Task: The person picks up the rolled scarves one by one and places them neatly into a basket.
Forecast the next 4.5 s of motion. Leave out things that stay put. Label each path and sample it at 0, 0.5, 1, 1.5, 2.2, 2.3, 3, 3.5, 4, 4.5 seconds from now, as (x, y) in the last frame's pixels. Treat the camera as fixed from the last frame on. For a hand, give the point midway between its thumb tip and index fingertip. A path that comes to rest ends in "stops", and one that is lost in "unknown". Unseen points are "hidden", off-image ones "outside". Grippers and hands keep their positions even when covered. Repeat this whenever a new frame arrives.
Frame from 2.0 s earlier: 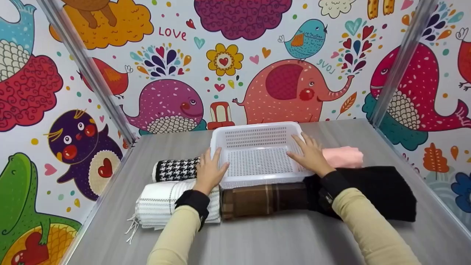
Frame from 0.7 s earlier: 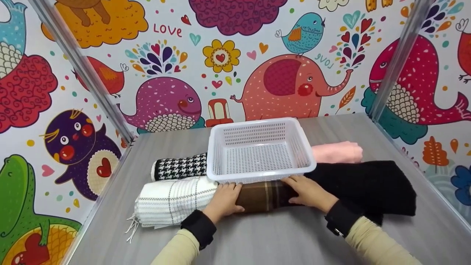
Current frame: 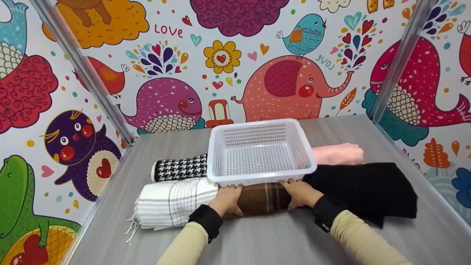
brown plaid rolled scarf: (263, 199) (263, 198) (263, 198) (264, 195) (262, 151) (260, 147) (259, 152) (259, 159) stops
left hand: (241, 204) (241, 203) (240, 202) (239, 202) (235, 159) (235, 155) (234, 150) (238, 161) (243, 148) (239, 168)
right hand: (284, 199) (285, 196) (285, 195) (283, 193) (284, 151) (282, 147) (281, 155) (281, 160) (280, 139) (348, 148)

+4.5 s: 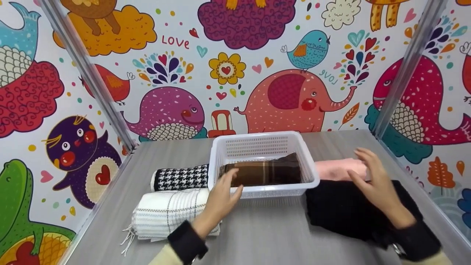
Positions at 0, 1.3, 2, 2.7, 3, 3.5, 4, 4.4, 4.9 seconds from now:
black rolled scarf: (362, 208) (355, 213) (316, 222) (272, 220) (272, 220) (270, 224) (270, 225) (271, 221) (267, 172)
left hand: (241, 180) (244, 226) (248, 224) (246, 217) (241, 219) (241, 227) (240, 229) (240, 220) (233, 176)
right hand: (351, 164) (374, 214) (333, 222) (288, 220) (295, 212) (290, 226) (292, 225) (295, 219) (292, 171)

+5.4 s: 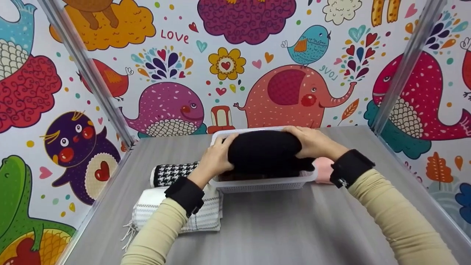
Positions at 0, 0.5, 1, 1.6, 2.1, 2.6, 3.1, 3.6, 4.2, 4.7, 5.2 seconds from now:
black rolled scarf: (265, 152) (265, 142) (261, 153) (259, 159) (262, 161) stops
white checked rolled scarf with tassels: (177, 210) (177, 210) (177, 210) (177, 210) (177, 210) (177, 210) (177, 210) (179, 209) (180, 210) (192, 222) (222, 221)
left hand: (234, 152) (232, 140) (234, 155) (238, 168) (240, 172) (238, 175) (234, 171) (185, 198) (182, 210) (191, 217) (226, 216)
right hand: (287, 146) (291, 137) (283, 151) (281, 163) (283, 167) (284, 170) (292, 164) (359, 170) (364, 173) (362, 177) (345, 184)

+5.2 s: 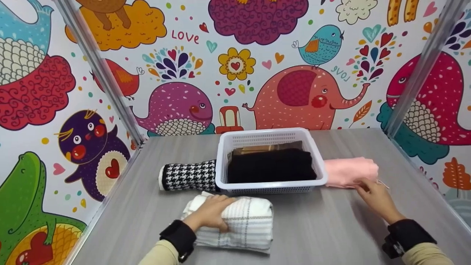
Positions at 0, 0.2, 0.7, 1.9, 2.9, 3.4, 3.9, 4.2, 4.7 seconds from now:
white checked rolled scarf with tassels: (229, 222) (245, 221) (274, 218) (281, 220) (281, 216) (279, 194) (273, 149) (271, 137) (271, 144)
left hand: (233, 217) (250, 216) (276, 213) (248, 220) (245, 215) (242, 192) (240, 146) (243, 140) (244, 146)
right hand: (356, 188) (348, 185) (314, 199) (311, 215) (314, 210) (317, 184) (309, 141) (306, 132) (297, 140)

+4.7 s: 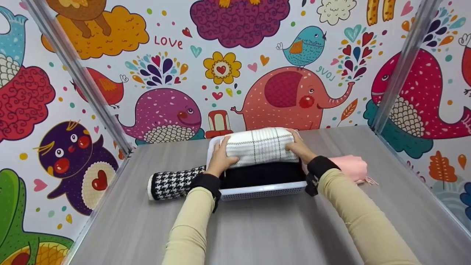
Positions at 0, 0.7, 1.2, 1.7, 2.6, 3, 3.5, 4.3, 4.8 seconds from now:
black and white houndstooth rolled scarf: (178, 183) (178, 183) (178, 183) (178, 183) (179, 185) (179, 194) (199, 205) (234, 225) (275, 225)
left hand: (233, 150) (238, 153) (237, 155) (183, 173) (185, 189) (186, 198) unknown
right hand: (286, 141) (275, 150) (279, 152) (379, 159) (403, 177) (401, 174) (391, 166) (326, 175) (295, 212)

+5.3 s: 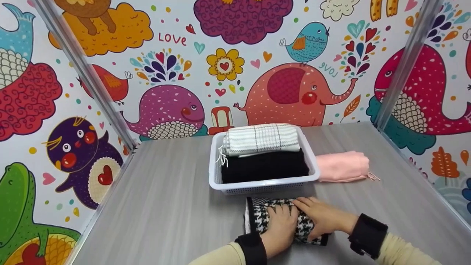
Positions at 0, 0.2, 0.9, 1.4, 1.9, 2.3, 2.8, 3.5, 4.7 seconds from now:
black and white houndstooth rolled scarf: (286, 221) (286, 224) (290, 238) (288, 227) (277, 177) (265, 157) (262, 161) (264, 164) (266, 164)
left hand: (292, 223) (286, 231) (262, 239) (255, 226) (243, 180) (228, 155) (246, 160) (256, 174) (244, 217)
right hand: (300, 223) (302, 226) (310, 237) (308, 225) (303, 172) (292, 151) (280, 160) (279, 175) (319, 175)

